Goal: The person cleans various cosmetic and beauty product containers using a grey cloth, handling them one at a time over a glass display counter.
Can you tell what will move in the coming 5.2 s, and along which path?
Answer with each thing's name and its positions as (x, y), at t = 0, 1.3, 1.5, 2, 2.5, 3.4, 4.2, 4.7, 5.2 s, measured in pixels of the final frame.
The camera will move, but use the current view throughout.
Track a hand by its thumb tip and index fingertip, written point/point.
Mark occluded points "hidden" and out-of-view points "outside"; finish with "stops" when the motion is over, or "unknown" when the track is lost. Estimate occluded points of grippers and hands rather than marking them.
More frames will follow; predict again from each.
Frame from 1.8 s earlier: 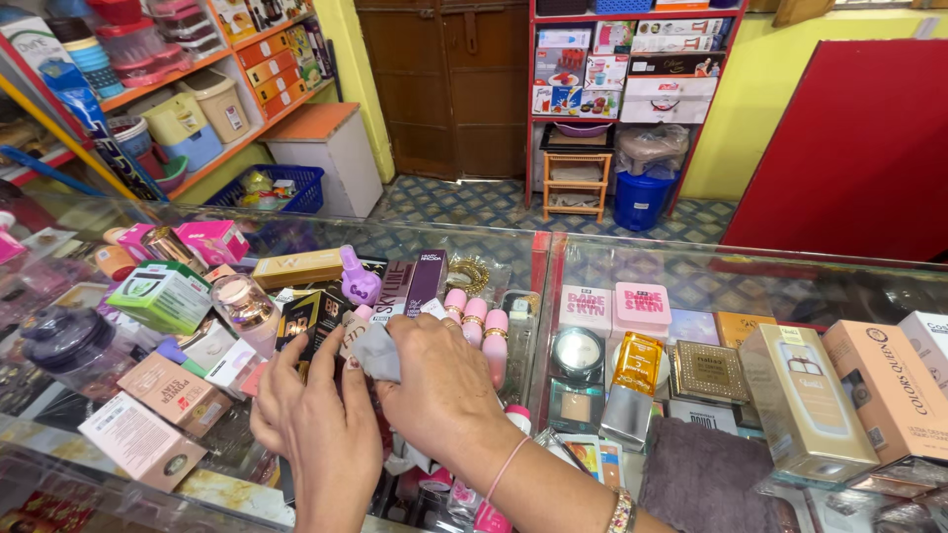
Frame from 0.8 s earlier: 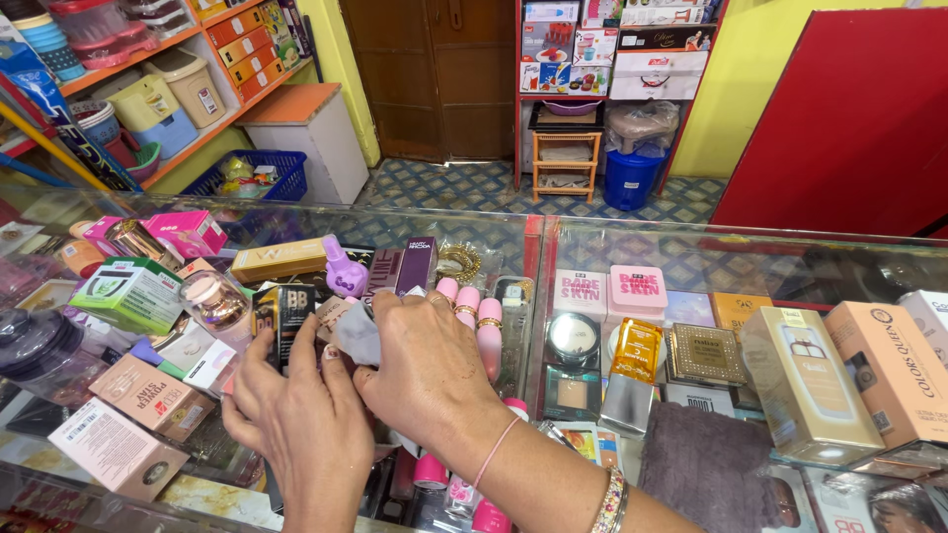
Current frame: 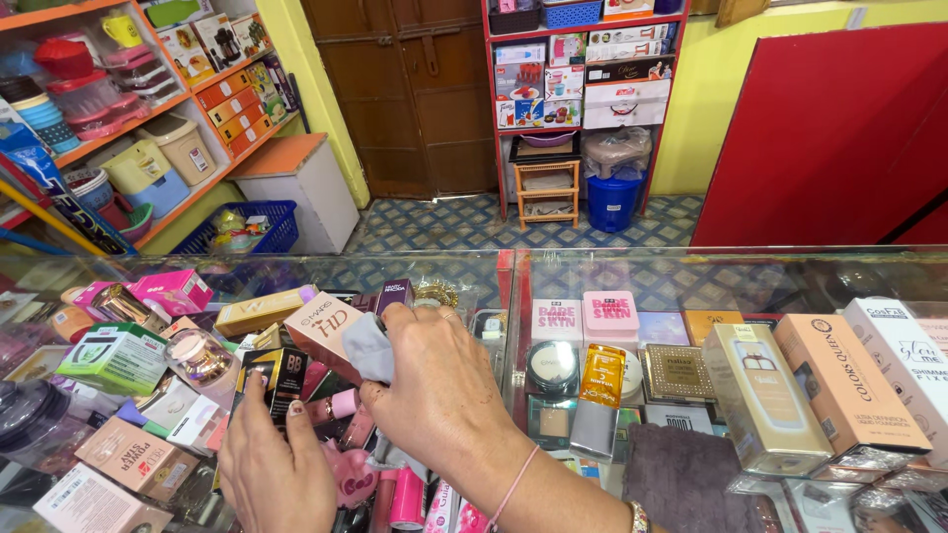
grey cloth: (369, 349) (383, 347) (379, 347) (395, 343) (492, 342) (802, 300) (834, 320) (871, 347) (819, 339)
peach HD foundation box: (329, 335) (337, 321) (331, 318) (342, 307) (399, 305) (724, 373) (789, 390) (779, 387) (740, 326)
black and gold BB cream box: (271, 385) (296, 365) (304, 364) (315, 369) (323, 397) stops
left hand: (298, 408)/(250, 373) (319, 376)/(265, 340) (325, 373)/(275, 335) (294, 331)/(275, 316) (416, 328)/(326, 292) (736, 379)/(678, 314) (846, 392)/(752, 319) (829, 389)/(746, 319) (766, 351)/(677, 286)
right hand: (368, 390)/(397, 334) (388, 372)/(405, 333) (384, 375)/(401, 331) (391, 368)/(412, 316) (469, 373)/(488, 330) (798, 341)/(832, 263) (841, 326)/(828, 291) (849, 306)/(840, 326) (807, 370)/(830, 284)

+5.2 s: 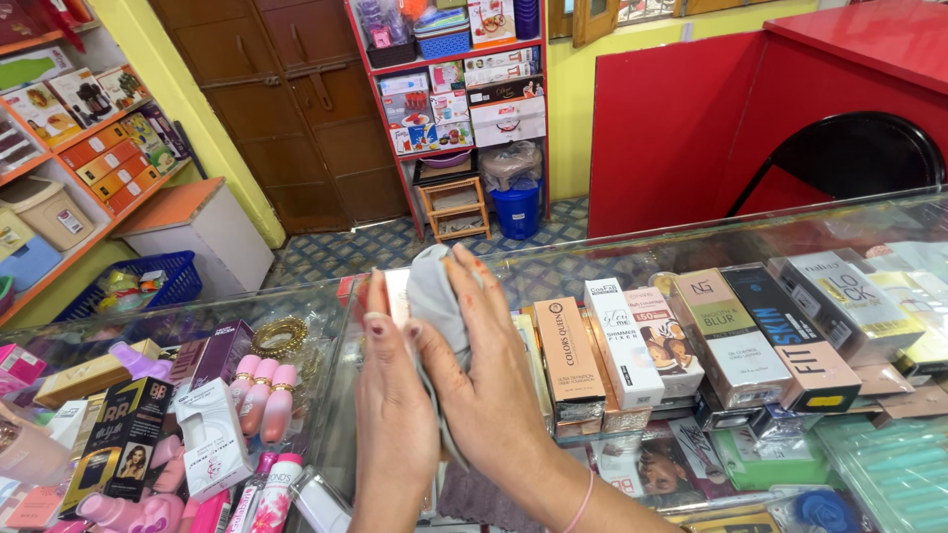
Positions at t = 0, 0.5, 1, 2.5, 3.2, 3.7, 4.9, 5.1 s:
grey cloth: (436, 303) (399, 320) (422, 351) (425, 326) (452, 305) (426, 335) (520, 301) (544, 291)
peach HD foundation box: (396, 303) (370, 286) (350, 325) (374, 333) (429, 364) (367, 343) (427, 366) (440, 365)
left hand: (373, 318)/(371, 279) (303, 297)/(325, 255) (306, 317)/(308, 283) (365, 298)/(382, 287) (405, 322)/(425, 301) (324, 329)/(347, 313) (386, 352)/(425, 341) (397, 350)/(434, 341)
right hand: (420, 328)/(447, 261) (395, 383)/(404, 300) (417, 344)/(402, 342) (426, 324)/(436, 295) (452, 295)/(444, 272) (423, 333)/(415, 321) (504, 293)/(517, 274) (525, 291)/(532, 271)

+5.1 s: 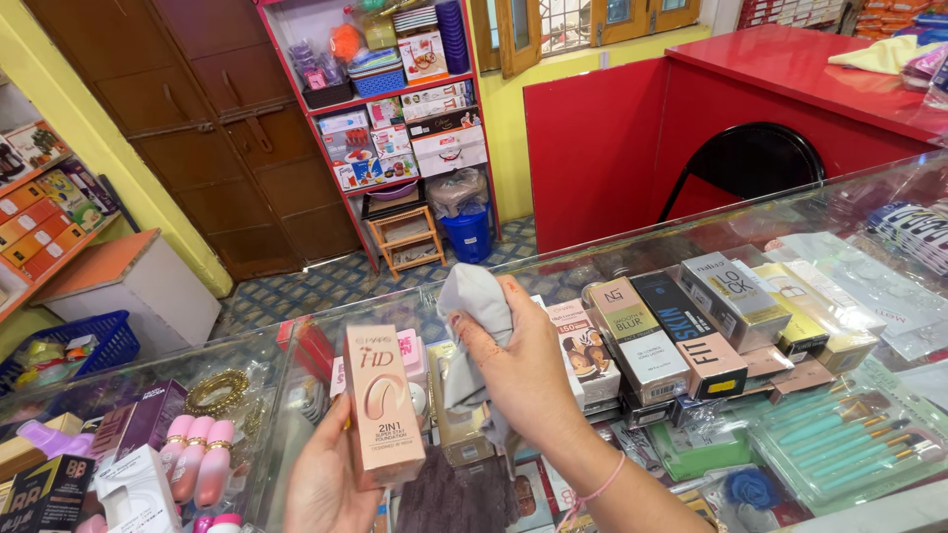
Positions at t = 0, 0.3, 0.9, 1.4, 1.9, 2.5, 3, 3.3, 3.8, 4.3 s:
grey cloth: (471, 318) (456, 347) (485, 345) (476, 352) (432, 347) (306, 410) (254, 505) (259, 520) (276, 508) (304, 430)
peach HD foundation box: (384, 403) (395, 401) (451, 379) (447, 372) (451, 376) (456, 382) stops
white bottle with gold cap: hidden hidden hidden hidden outside outside outside outside outside (259, 520)
left hand: (339, 393)/(378, 378) (367, 388)/(387, 374) (435, 369)/(442, 348) (434, 359)/(419, 339) (398, 367)/(398, 342) (280, 456)/(273, 395) outside outside outside (281, 524)/(287, 491)
right hand: (453, 321)/(459, 300) (460, 371)/(457, 329) (489, 368)/(493, 323) (481, 375)/(480, 337) (426, 374)/(430, 333) (303, 447)/(306, 404) outside/(261, 478) outside/(268, 493) outside/(288, 488) (276, 443)/(312, 368)

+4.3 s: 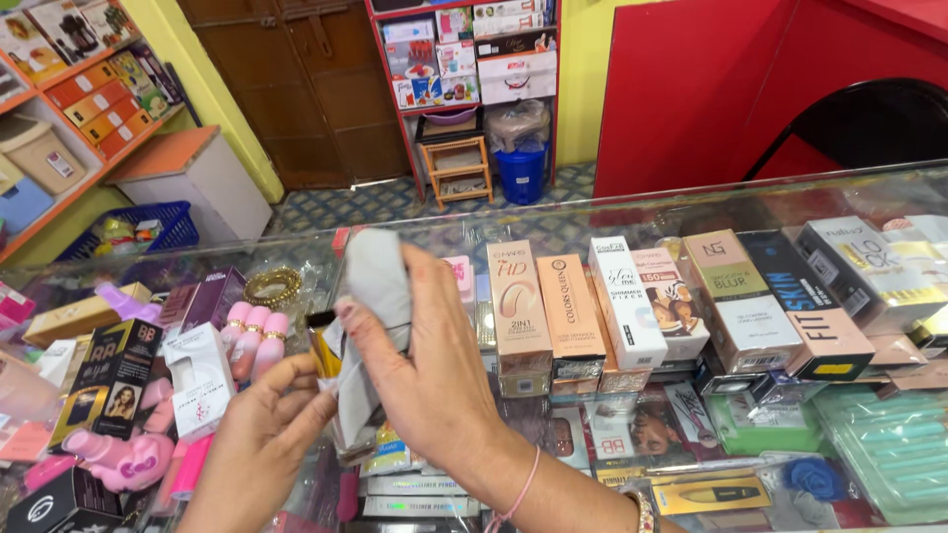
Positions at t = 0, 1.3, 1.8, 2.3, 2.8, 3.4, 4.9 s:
grey cloth: (373, 303) (389, 281) (315, 292) (381, 291) (395, 309) (378, 283) (485, 244)
white bottle with gold cap: (335, 370) (355, 300) (292, 238) (272, 265) (285, 260) (362, 217) (460, 202)
left hand: (334, 394)/(340, 368) (191, 329)/(269, 278) (237, 254)/(307, 232) (224, 288)/(214, 255) (274, 285)/(180, 276) (313, 258)/(332, 255) (385, 225)/(415, 214)
right hand: (348, 309)/(385, 246) (374, 275)/(381, 235) (320, 358)/(305, 308) (367, 307)/(386, 265) (362, 314)/(366, 304) (377, 305)/(399, 223) (516, 228)/(521, 192)

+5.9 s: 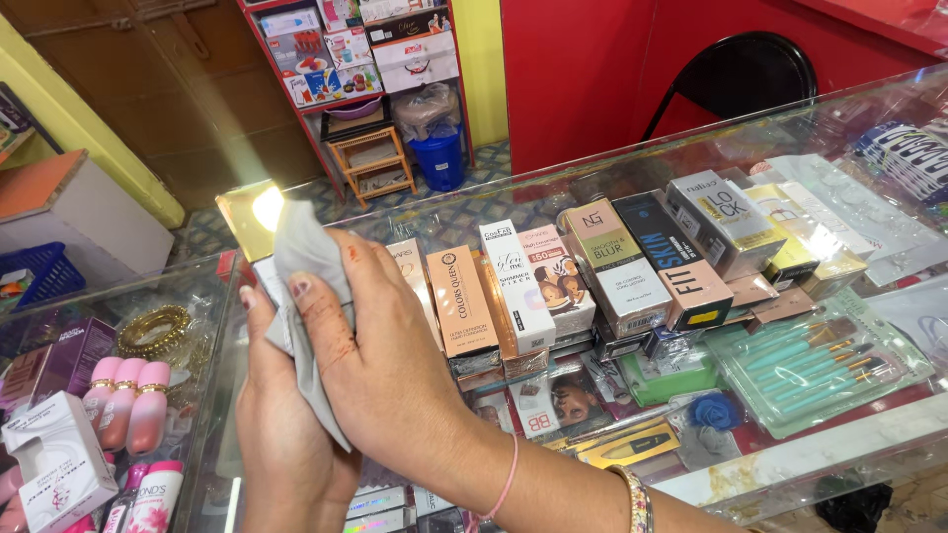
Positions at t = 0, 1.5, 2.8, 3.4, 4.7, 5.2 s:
grey cloth: (308, 289) (356, 357) (619, 327) (607, 332) (614, 325) (618, 295)
white bottle with gold cap: (270, 252) (239, 273) (554, 246) (555, 260) stops
left hand: (243, 301)/(314, 261) (249, 275)/(226, 247) (575, 249)/(512, 195) (584, 321)/(542, 224) (554, 342)/(512, 251) (563, 326)/(511, 233)
right hand: (306, 281)/(315, 240) (354, 339)/(336, 329) (612, 264)/(575, 231) (600, 273)/(577, 247) (573, 302)/(566, 245) (577, 270)/(570, 207)

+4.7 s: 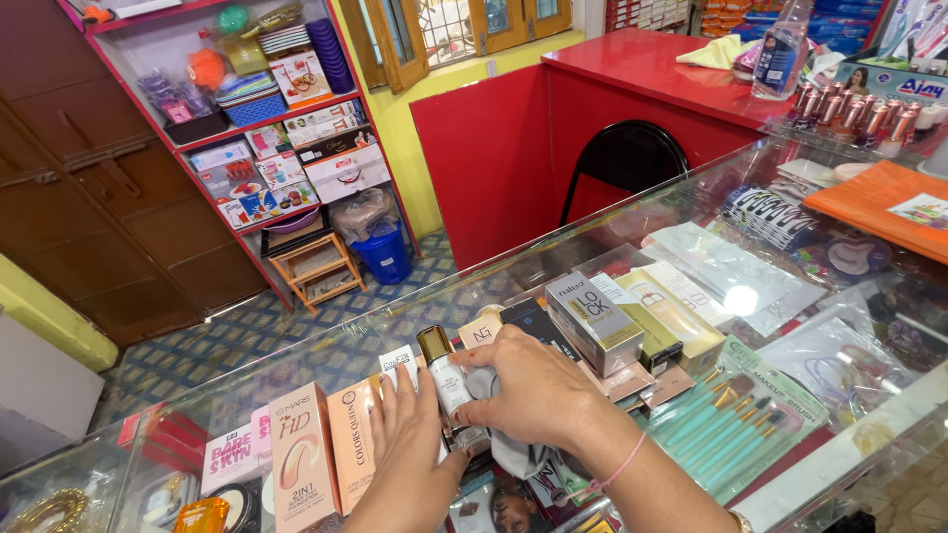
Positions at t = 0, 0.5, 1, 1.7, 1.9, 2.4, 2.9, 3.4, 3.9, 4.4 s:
grey cloth: (507, 441) (494, 418) (323, 420) outside outside outside outside outside outside outside
left hand: (467, 458)/(416, 369) (465, 446)/(405, 356) (322, 466)/(280, 367) outside outside outside outside outside outside outside
right hand: (461, 426)/(456, 363) (449, 401)/(443, 334) (299, 420)/(283, 361) outside outside outside outside outside outside outside

